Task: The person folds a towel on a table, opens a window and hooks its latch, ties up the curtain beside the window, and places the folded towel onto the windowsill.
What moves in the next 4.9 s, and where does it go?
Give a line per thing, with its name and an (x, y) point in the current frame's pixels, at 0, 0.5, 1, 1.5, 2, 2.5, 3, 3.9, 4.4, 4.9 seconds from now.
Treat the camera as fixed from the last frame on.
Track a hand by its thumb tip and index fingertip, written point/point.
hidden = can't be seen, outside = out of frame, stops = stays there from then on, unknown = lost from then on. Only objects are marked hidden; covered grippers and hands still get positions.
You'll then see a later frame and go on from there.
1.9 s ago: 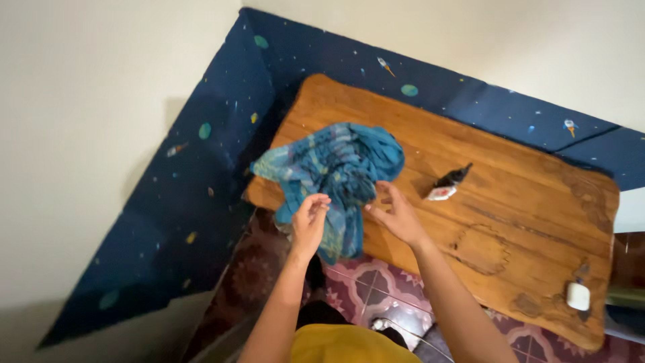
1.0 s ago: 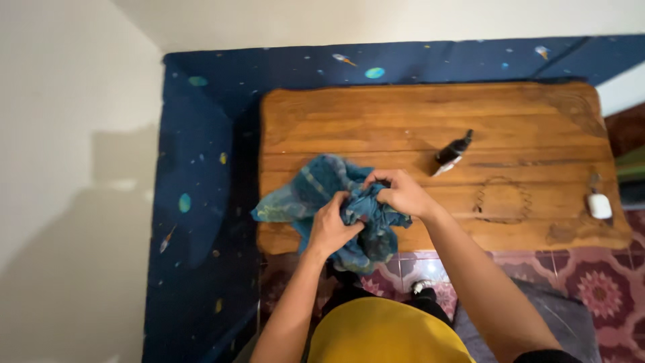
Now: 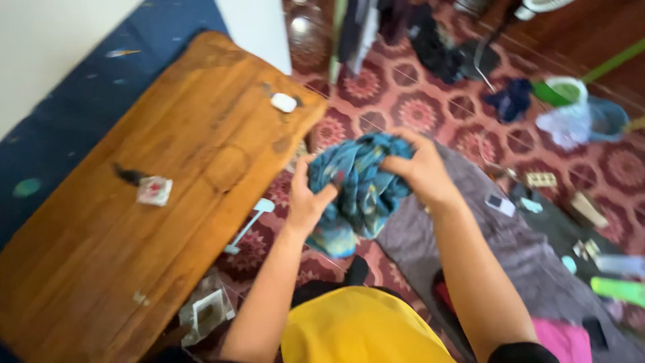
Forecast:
blue patterned towel: (357, 188) (475, 178) (481, 193) (510, 230) (530, 239) (537, 251) (553, 261) (533, 239) (510, 240) (506, 247)
left hand: (338, 184)/(324, 162) (405, 141)/(406, 114) (456, 135)/(480, 118) (501, 172)/(525, 132) (495, 136)/(507, 134) (583, 248)/(599, 230) (468, 183)/(497, 186) (468, 71)/(474, 69) (449, 108)/(447, 125) (482, 191)/(485, 192)
right hand: (384, 164)/(381, 141) (543, 163)/(539, 146) (526, 199)/(540, 187) (564, 277)/(587, 241) outside/(626, 298) (552, 248)/(578, 230) outside outside (605, 313)/(599, 308) (596, 262)/(556, 236)

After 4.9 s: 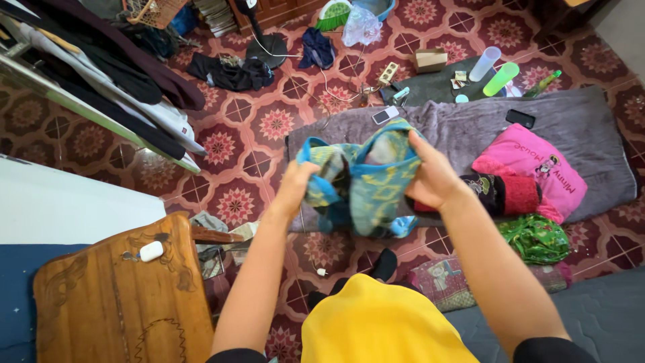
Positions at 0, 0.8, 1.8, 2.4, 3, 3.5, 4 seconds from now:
blue patterned towel: (363, 182) (378, 185) (350, 191) (351, 176) (356, 187) (358, 181) (366, 164)
left hand: (315, 164)/(321, 159) (371, 197)/(366, 169) (327, 159)/(332, 156) (299, 147)/(299, 145) (286, 154)/(292, 143) (289, 159)/(281, 149) (282, 158)/(272, 153)
right hand: (408, 133)/(377, 143) (405, 135)/(375, 144) (372, 226)/(363, 172) (410, 155)/(399, 153) (421, 167)/(423, 152) (432, 136)/(440, 119) (495, 87)/(479, 82)

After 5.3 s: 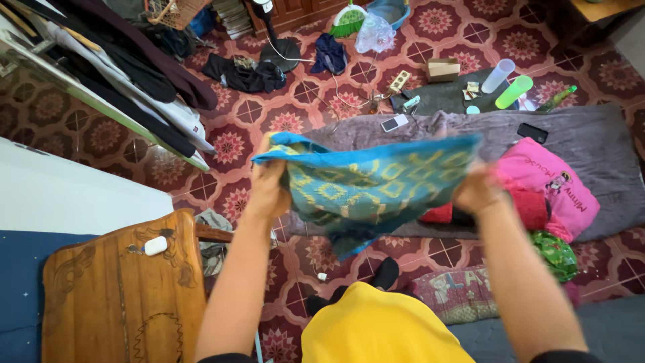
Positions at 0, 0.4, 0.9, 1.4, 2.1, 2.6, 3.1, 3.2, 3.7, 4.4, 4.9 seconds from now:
blue patterned towel: (365, 186) (367, 188) (352, 191) (363, 173) (387, 176) (378, 176) (367, 184) (353, 183) (338, 180) (357, 174) (380, 174)
left hand: (287, 156)/(286, 142) (270, 139)/(275, 131) (271, 137)/(273, 130) (304, 175)/(315, 166) (351, 245)/(364, 228) (300, 170)/(336, 171) (283, 164)/(309, 157) (283, 161)/(308, 154) (244, 153)/(270, 137) (277, 169)/(296, 168) (304, 189)/(318, 174)
right hand: (460, 163)/(436, 153) (435, 181)/(415, 174) (424, 179)/(403, 181) (440, 148)/(409, 145) (462, 136)/(428, 131) (460, 159)/(431, 146) (442, 165)/(421, 166) (399, 194)/(392, 194) (401, 196)/(385, 196) (465, 139)/(435, 139) (495, 119)/(472, 118)

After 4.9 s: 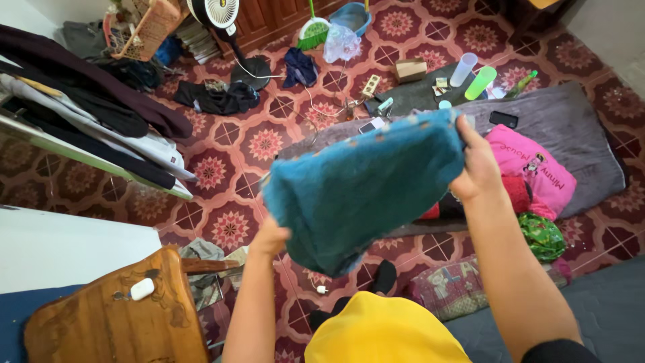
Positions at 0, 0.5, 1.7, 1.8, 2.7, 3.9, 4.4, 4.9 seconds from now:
blue patterned towel: (359, 188) (357, 184) (337, 197) (342, 189) (411, 156) (388, 95) (382, 89) (368, 96)
left hand: (286, 212)/(298, 194) (278, 201)/(294, 191) (277, 197)/(266, 169) (275, 184)/(275, 170) (342, 175)/(342, 142) (328, 80)/(304, 52) (310, 57)/(313, 48) (304, 69)/(307, 46)
right hand: (460, 121)/(438, 122) (467, 151)/(423, 136) (410, 158)/(401, 154) (430, 158)/(415, 143) (485, 121)/(476, 105) (471, 79)/(474, 65) (464, 44)/(461, 39) (450, 83)/(446, 69)

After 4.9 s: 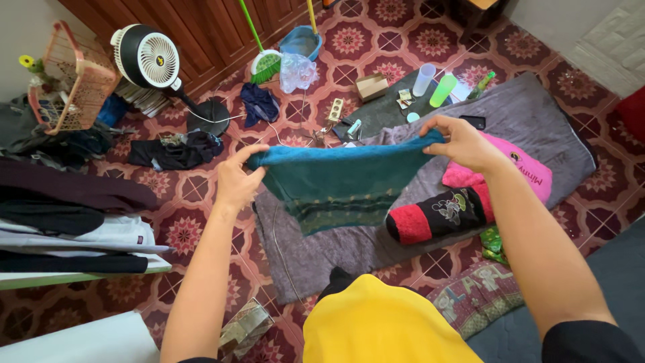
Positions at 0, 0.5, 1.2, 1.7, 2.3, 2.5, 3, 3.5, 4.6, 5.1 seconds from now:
blue patterned towel: (343, 184) (349, 154) (343, 158) (331, 170) (327, 206) (329, 215) (304, 312) outside outside outside
left hand: (266, 167)/(265, 144) (264, 138)/(258, 125) (257, 139)/(254, 133) (245, 150)/(236, 147) (237, 195)/(233, 189) (236, 241)/(232, 238) outside outside outside outside
right hand: (428, 154)/(420, 138) (450, 101)/(444, 93) (450, 119)/(453, 107) (439, 115)/(439, 112) (403, 135)/(394, 131) (392, 133)/(387, 125) (308, 207)/(288, 194) outside outside outside

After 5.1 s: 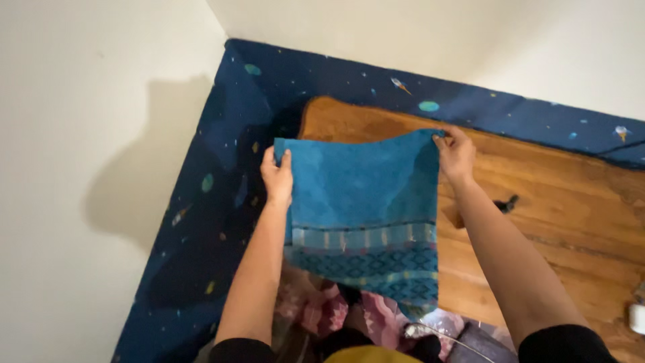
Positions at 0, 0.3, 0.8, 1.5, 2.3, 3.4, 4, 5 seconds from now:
blue patterned towel: (363, 214) (359, 221) (355, 203) (357, 220) (363, 227) (405, 291) (375, 227) (366, 208)
left hand: (288, 152)/(285, 146) (295, 146)/(288, 140) (335, 217)/(338, 203) (307, 280)/(293, 267) (313, 275)/(311, 270) (330, 345)/(315, 319) (306, 250)/(293, 232) (309, 208)/(293, 183)
right hand: (437, 139)/(440, 132) (425, 134)/(427, 127) (385, 201)/(386, 184) (424, 286)/(427, 277) (422, 280)/(429, 277) (496, 285)/(495, 267) (459, 204)/(457, 199) (430, 169)/(429, 167)

